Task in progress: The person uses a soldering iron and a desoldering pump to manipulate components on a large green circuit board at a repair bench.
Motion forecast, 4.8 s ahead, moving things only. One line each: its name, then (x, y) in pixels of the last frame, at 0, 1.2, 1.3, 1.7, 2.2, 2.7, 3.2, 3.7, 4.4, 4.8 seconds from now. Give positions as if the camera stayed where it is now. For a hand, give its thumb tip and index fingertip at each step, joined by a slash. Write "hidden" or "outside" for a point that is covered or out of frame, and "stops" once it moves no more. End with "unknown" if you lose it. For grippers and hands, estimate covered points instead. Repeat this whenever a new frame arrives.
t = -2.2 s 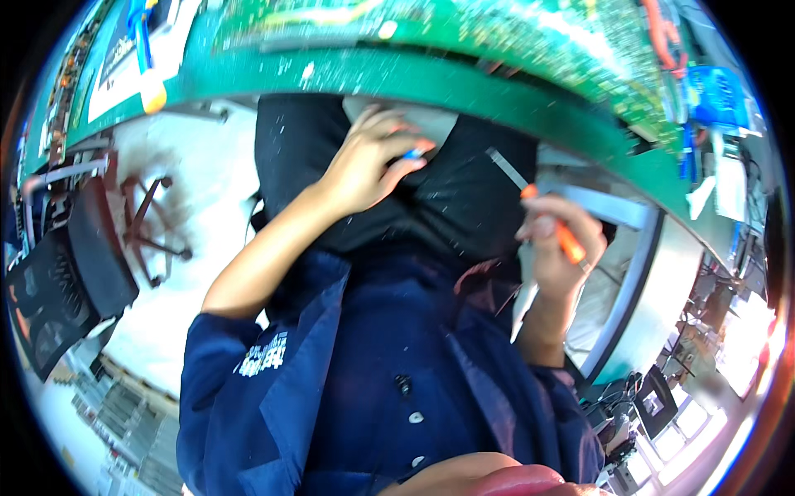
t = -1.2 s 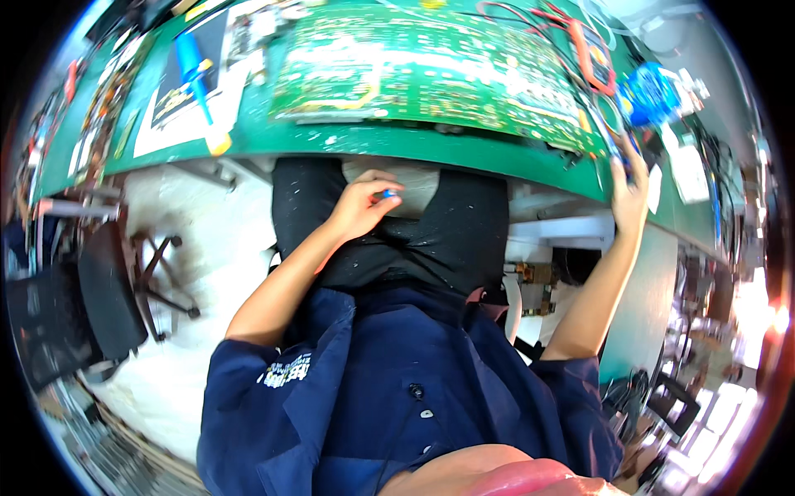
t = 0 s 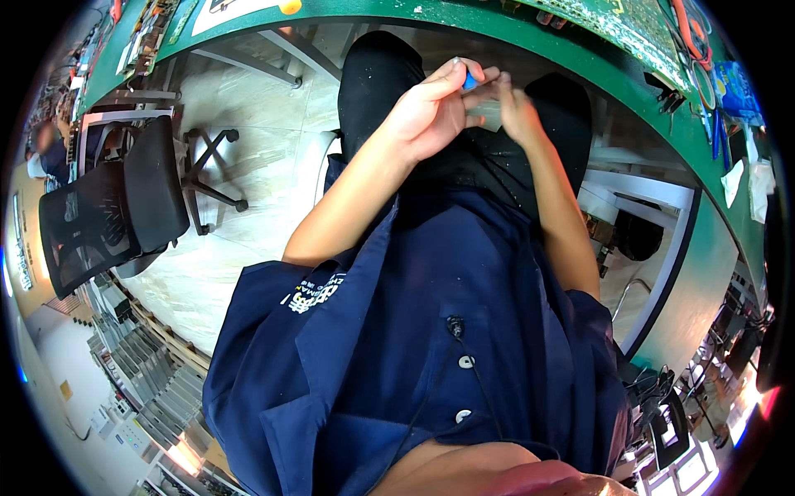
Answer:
blue pump nozzle with white tip: (468, 78) hidden hidden hidden (392, 81) (396, 83) (407, 75) (424, 77) (398, 75) (290, 69)
left hand: (459, 61)/(480, 73) (356, 46)/(375, 51) (357, 48)/(377, 54) (370, 58)/(391, 64) (377, 58)/(397, 66) (383, 60)/(401, 69) (398, 59)/(416, 68) (414, 60)/(434, 70) (381, 60)/(402, 64) (271, 61)/(294, 53)
right hand: (483, 83)/(486, 66) (443, 137)/(434, 115) (478, 96)/(486, 83) (480, 137)/(478, 102) (457, 167)/(455, 122) (496, 99)/(505, 87) (515, 96)/(520, 78) (508, 101)/(516, 89) (521, 90)/(530, 77) (377, 119)/(368, 105)

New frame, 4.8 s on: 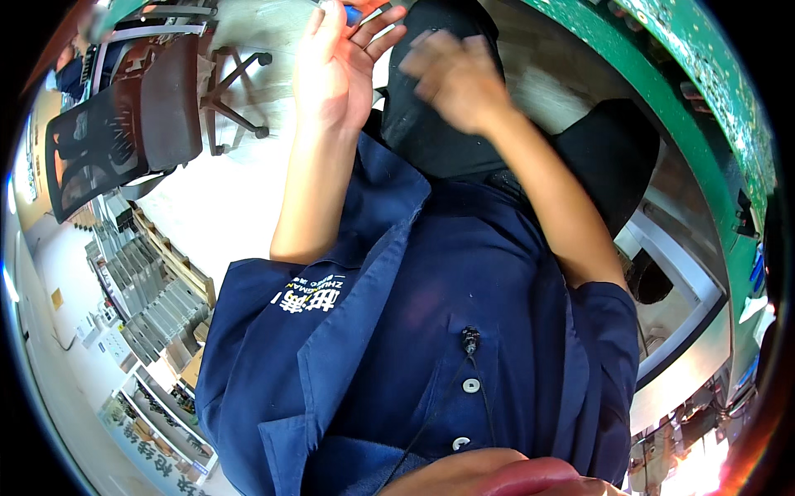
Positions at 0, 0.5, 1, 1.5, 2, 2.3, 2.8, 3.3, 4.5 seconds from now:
blue desoldering pump body: hidden hidden hidden hidden hidden hidden (607, 182) (596, 205) (578, 223)
blue pump nozzle with white tip: (350, 15) (351, 9) (435, 30) (572, 112) (666, 224) (687, 269) (729, 325) (700, 322) (682, 353)
left hand: outside outside (444, 44)/(454, 19) (580, 136)/(599, 123) unknown
right hand: (437, 89)/(431, 69) (424, 62)/(428, 49) (508, 113)/(510, 94) (580, 128)/(596, 83) (671, 237)/(676, 179) (695, 286)/(706, 233) (730, 349)/(752, 302) (706, 338)/(722, 294) (691, 372)/(702, 310)

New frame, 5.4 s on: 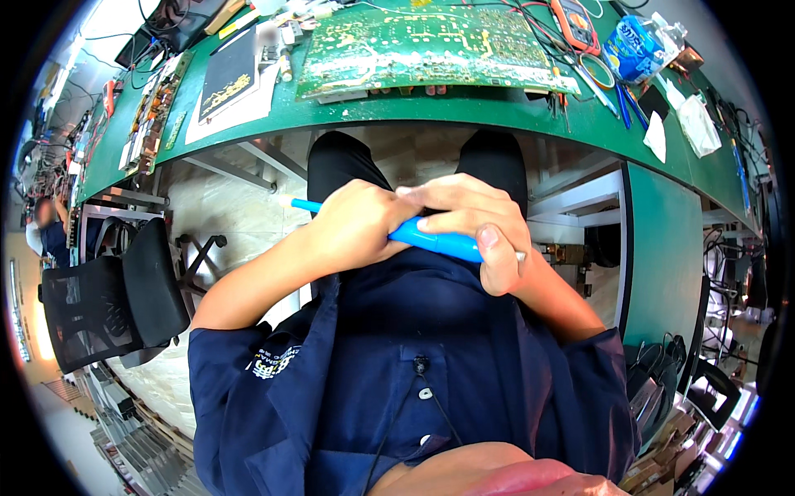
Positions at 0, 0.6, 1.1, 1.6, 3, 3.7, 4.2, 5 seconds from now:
blue desoldering pump body: (404, 231) (408, 215) (402, 216) (393, 218) (201, 141) (349, 196) (289, 161) (286, 166)
blue pump nozzle with white tip: (507, 254) (500, 218) (492, 221) (476, 237) (85, 110) (222, 151) (181, 165) (172, 134)
left hand: (412, 237)/(406, 219) (413, 226)/(413, 207) (407, 223)/(405, 202) (394, 226)/(400, 209) (186, 135)/(228, 131) (300, 147)/(310, 190) (223, 125)/(240, 152) (224, 147)/(241, 125)
right hand: (476, 232)/(431, 224) (498, 190)/(431, 181) (473, 188)/(409, 199) (447, 217)/(410, 213) (450, 185)/(402, 153) (499, 294)/(427, 194) (468, 188)/(457, 155) (424, 216)/(425, 178)

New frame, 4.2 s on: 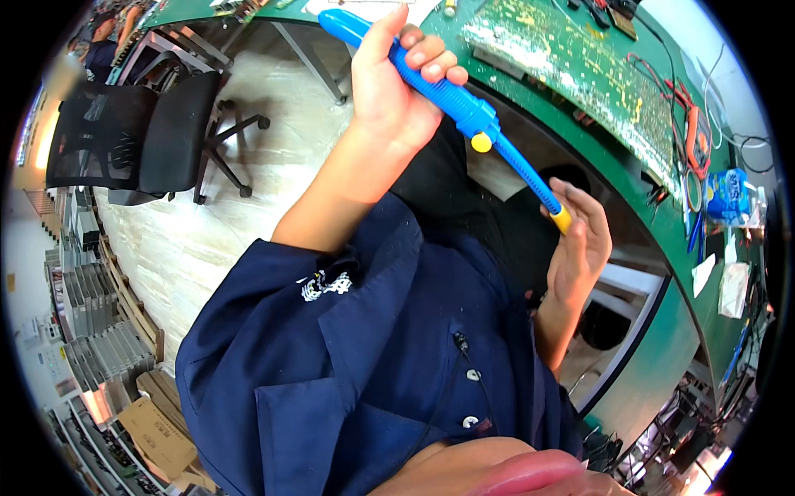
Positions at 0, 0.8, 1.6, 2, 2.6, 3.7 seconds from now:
blue desoldering pump body: (441, 89) (419, 91) outside stops
blue pump nozzle with white tip: (327, 19) outside outside outside stops
soldering iron: hidden hidden hidden (640, 16) (640, 16) (747, 134)
thin solder wire: hidden hidden hidden (575, 27) (585, 41) (594, 48)
left hand: (399, 11)/(400, 48) (396, 31)/(423, 25) outside outside (564, 36)/(569, 33) (581, 36)/(579, 33)
right hand: (575, 222)/(573, 186) (513, 217)/(534, 186) (641, 240)/(643, 232) (698, 225)/(697, 204) (651, 29)/(649, 47) unknown

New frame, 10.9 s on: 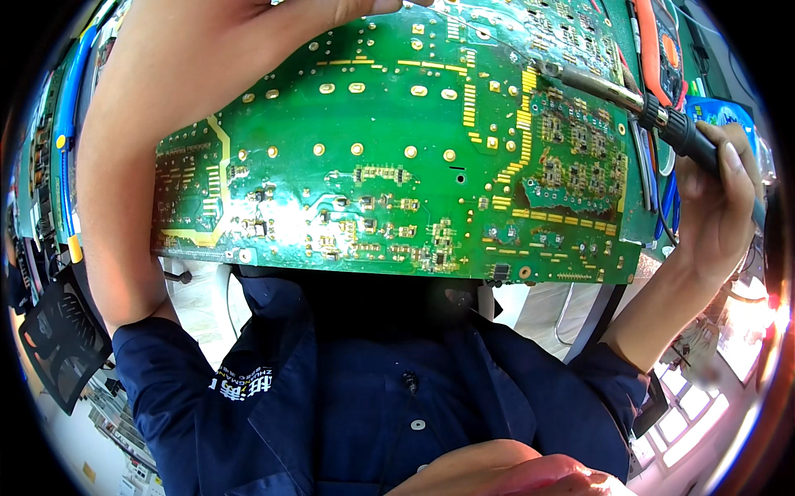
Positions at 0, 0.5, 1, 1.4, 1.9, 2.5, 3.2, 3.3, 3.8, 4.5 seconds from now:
soldering iron: (665, 122) (664, 128) (666, 123) (663, 112) (667, 122) (665, 122) (671, 126) (672, 129) stops
right hand: (731, 143)/(693, 111) (730, 160)/(695, 122) (730, 151)/(692, 114) (718, 127)/(681, 101) (722, 144)/(687, 116) (716, 139)/(693, 132) (733, 156)/(697, 121) (735, 160)/(699, 125) (733, 171)/(699, 135) (727, 173)/(699, 138)

